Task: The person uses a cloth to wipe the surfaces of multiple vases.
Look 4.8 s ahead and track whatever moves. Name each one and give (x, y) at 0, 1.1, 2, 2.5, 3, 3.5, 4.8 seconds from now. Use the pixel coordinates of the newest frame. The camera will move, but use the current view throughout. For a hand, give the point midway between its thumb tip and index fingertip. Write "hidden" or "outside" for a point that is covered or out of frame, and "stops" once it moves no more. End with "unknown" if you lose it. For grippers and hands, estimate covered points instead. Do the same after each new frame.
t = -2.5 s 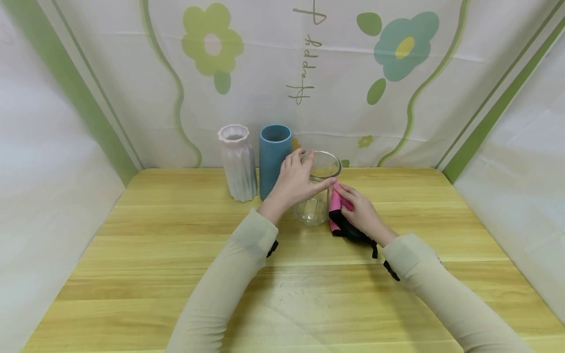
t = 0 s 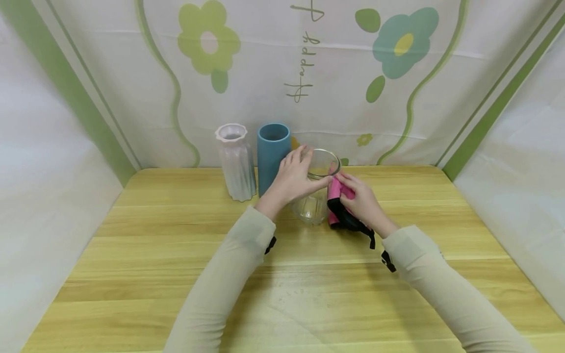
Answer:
pink and black cloth: (342, 206) (342, 198) (343, 214) (343, 208) (342, 202) (342, 213) (381, 198)
left hand: (322, 160) (320, 161) (322, 161) (321, 161) (321, 162) (322, 162) (240, 121)
right hand: (340, 185) (342, 177) (339, 195) (341, 185) (341, 182) (339, 193) (384, 178)

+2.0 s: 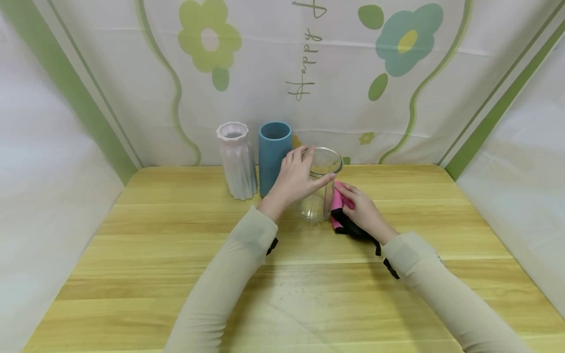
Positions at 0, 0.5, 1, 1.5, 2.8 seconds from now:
pink and black cloth: (344, 214) (344, 207) (343, 201) (343, 212) (383, 197)
left hand: (324, 160) (323, 160) (323, 161) (324, 161) (241, 120)
right hand: (341, 194) (343, 185) (343, 181) (341, 192) (386, 177)

